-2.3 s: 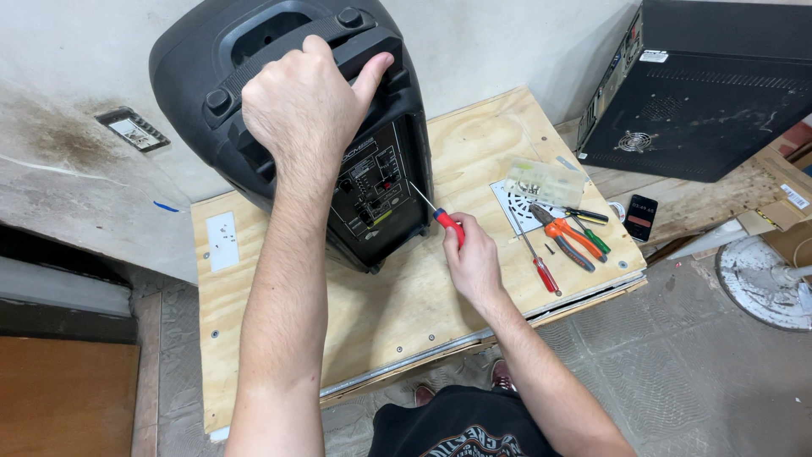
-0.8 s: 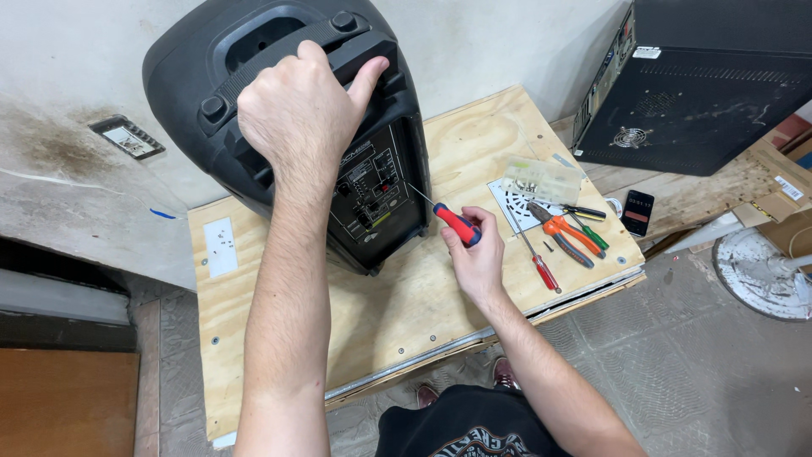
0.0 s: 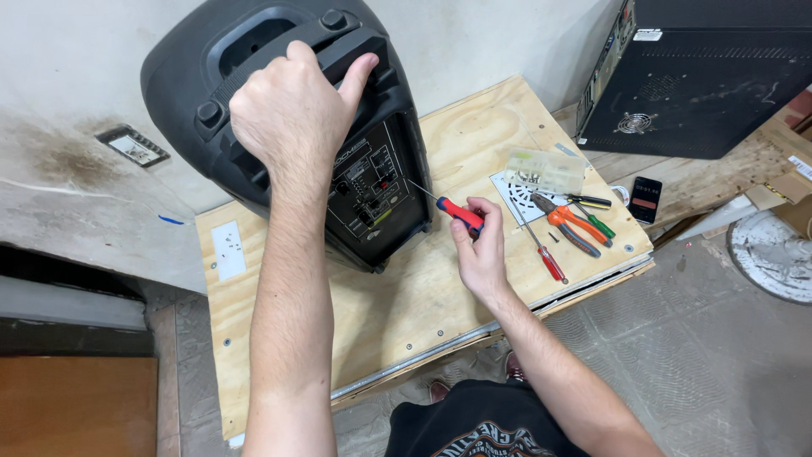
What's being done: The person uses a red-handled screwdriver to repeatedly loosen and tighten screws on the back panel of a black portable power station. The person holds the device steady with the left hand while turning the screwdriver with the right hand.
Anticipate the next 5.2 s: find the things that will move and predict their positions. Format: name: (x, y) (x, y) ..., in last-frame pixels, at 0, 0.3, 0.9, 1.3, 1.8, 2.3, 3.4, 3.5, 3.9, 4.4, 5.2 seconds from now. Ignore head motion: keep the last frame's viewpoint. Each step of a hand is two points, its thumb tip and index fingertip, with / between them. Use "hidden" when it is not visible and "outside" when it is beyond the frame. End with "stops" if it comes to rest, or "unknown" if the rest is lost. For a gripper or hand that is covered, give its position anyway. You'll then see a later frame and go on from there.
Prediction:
red and blue screwdriver: (449, 208) (447, 212) (445, 217) (445, 215) (446, 216) (446, 214) (406, 253) (397, 255) (392, 258) stops
black portable speaker-style unit: (313, 124) (312, 129) (311, 128) (308, 126) (308, 129) (308, 128) (307, 139) (308, 140) (307, 145) stops
left hand: (371, 57)/(304, 87) (372, 56)/(305, 86) (373, 58)/(305, 87) (370, 56)/(300, 86) (372, 56)/(303, 86) (374, 54)/(305, 84) (358, 55)/(291, 63) (350, 64)/(275, 75) (347, 74)/(285, 98) stops
right hand: (457, 222)/(472, 201) (453, 225)/(461, 206) (461, 216)/(448, 227) (453, 220)/(453, 209) (455, 219)/(456, 210) (455, 218)/(455, 217) (408, 257)/(410, 248) (398, 261)/(399, 252) (392, 262)/(394, 255) (391, 262)/(393, 256) (386, 265)/(384, 249)

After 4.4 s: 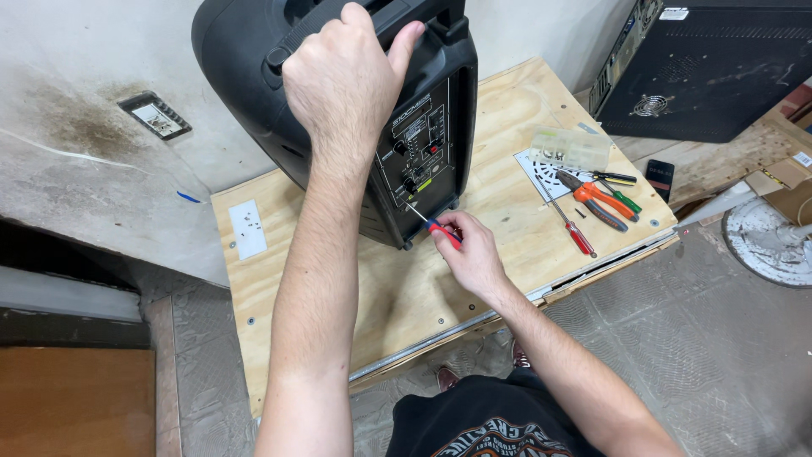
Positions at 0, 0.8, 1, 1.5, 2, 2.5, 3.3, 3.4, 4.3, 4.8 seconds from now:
red and blue screwdriver: (436, 228) (436, 228) (449, 216) (444, 222) (435, 232) (436, 237) (439, 229) (443, 229) (447, 236) (448, 227)
left hand: (418, 25)/(357, 49) (417, 27)/(355, 52) (417, 29)/(354, 48) (409, 86)/(388, 83) (435, 225)/(436, 227) (430, 230)/(428, 215) (429, 220)/(417, 197) stops
right hand: (437, 232)/(437, 227) (433, 235)/(432, 218) (448, 223)/(454, 205) (449, 238)/(448, 218) (439, 253)/(442, 223) (437, 260)/(450, 235) (456, 249)/(457, 225) (455, 254)/(454, 226) (451, 258)/(467, 233) (461, 250)/(472, 224)

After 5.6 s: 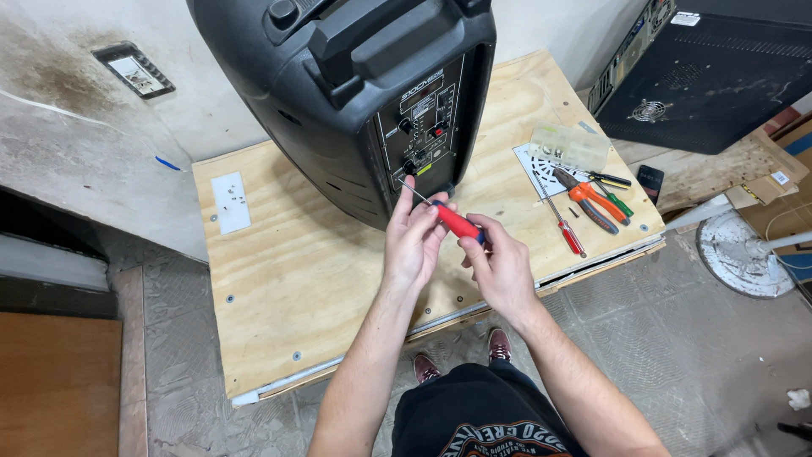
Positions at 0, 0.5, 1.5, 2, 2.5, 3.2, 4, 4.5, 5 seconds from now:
red and blue screwdriver: (447, 216) (443, 217) (445, 216) (446, 217) (449, 213) (508, 200) (505, 174) stops
left hand: (435, 209)/(410, 179) (435, 214)/(421, 182) (435, 211)/(424, 185) (440, 209)/(438, 193) (398, 188)/(404, 177) (436, 173)/(440, 167) (439, 146)/(441, 143) stops
right hand: (467, 237)/(470, 219) (455, 237)/(465, 218) (463, 236)/(467, 219) (460, 238)/(456, 220) (465, 230)/(461, 210) (525, 217)/(527, 199) (515, 195)/(524, 175) (515, 194)/(524, 175) (510, 195)/(518, 182)

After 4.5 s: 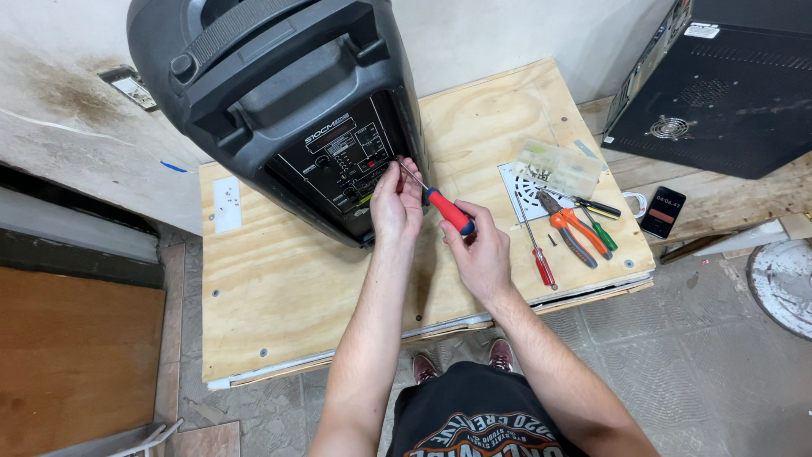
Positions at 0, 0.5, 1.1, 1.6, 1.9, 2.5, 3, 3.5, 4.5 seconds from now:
red and blue screwdriver: (439, 202) (439, 204) (435, 206) (435, 203) (434, 201) (432, 204) (431, 202) (447, 209) (583, 238)
small screw: hidden hidden hidden hidden hidden (398, 162) (398, 162) (406, 165) (519, 178)
left hand: (395, 164)/(401, 158) (397, 164)/(401, 158) (396, 161)/(401, 157) (397, 162)/(405, 156) (397, 159)/(405, 154) (397, 159)/(405, 154) (396, 159)/(407, 155) (403, 166)/(415, 162) (519, 176)/(519, 182)
right hand: (445, 224)/(459, 205) (442, 224)/(455, 210) (438, 225)/(448, 211) (437, 217)/(441, 198) (430, 221)/(448, 191) (431, 218)/(441, 204) (427, 216)/(439, 201) (447, 221)/(451, 203) (585, 245)/(584, 237)

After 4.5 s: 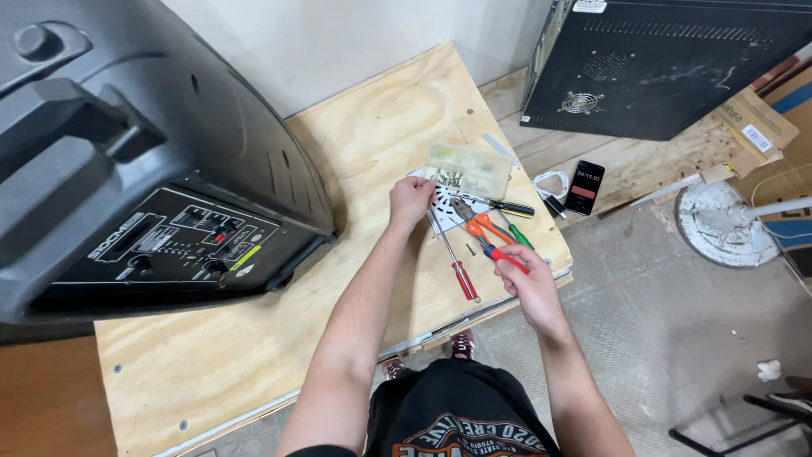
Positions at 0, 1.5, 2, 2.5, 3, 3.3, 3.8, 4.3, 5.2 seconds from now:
red and blue screwdriver: (496, 255) (339, 271) (336, 270) (339, 269) (335, 272) (327, 269) (352, 274) (444, 257) (455, 249)
small screw: hidden hidden hidden hidden hidden (302, 223) (315, 228) (395, 226) (423, 186)
left hand: (432, 183)/(434, 188) (307, 240)/(308, 230) (306, 233)/(308, 224) (310, 233)/(312, 222) (311, 231)/(313, 219) (298, 226)/(307, 215) (314, 230)/(327, 227) (394, 228)/(398, 226) (419, 182)/(424, 185)
right hand: (499, 262)/(497, 253) (347, 279)/(341, 272) (342, 278)/(338, 270) (346, 278)/(343, 270) (330, 290)/(345, 258) (343, 286)/(336, 265) (358, 286)/(358, 268) (452, 263)/(452, 257) (463, 252)/(461, 245)

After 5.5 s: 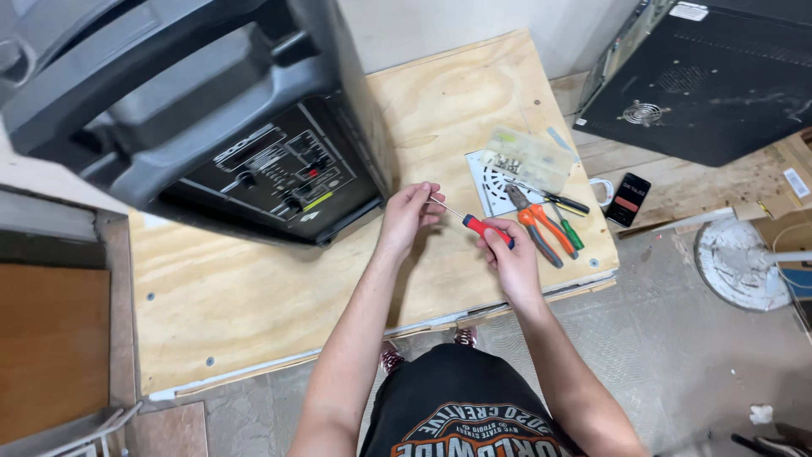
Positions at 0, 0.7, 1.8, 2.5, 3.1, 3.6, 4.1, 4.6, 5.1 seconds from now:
red and blue screwdriver: (476, 225) (349, 266) (340, 268) (333, 276) (336, 274) (391, 264) (487, 256) (547, 235) (529, 221)
small screw: hidden hidden hidden hidden (310, 213) (353, 220) (447, 199) (497, 162) hidden
left hand: (427, 185)/(438, 188) (315, 233)/(321, 221) (316, 229)/(324, 218) (317, 233)/(320, 220) (306, 212)/(317, 207) (350, 218)/(361, 220) (448, 200)/(453, 205) (497, 161)/(495, 168) (475, 156)/(482, 166)
right hand: (487, 232)/(484, 223) (358, 277)/(351, 269) (350, 278)/(341, 274) (332, 290)/(336, 270) (329, 287)/(341, 267) (390, 274)/(395, 259) (487, 263)/(489, 254) (548, 240)/(548, 233) (528, 226)/(531, 216)

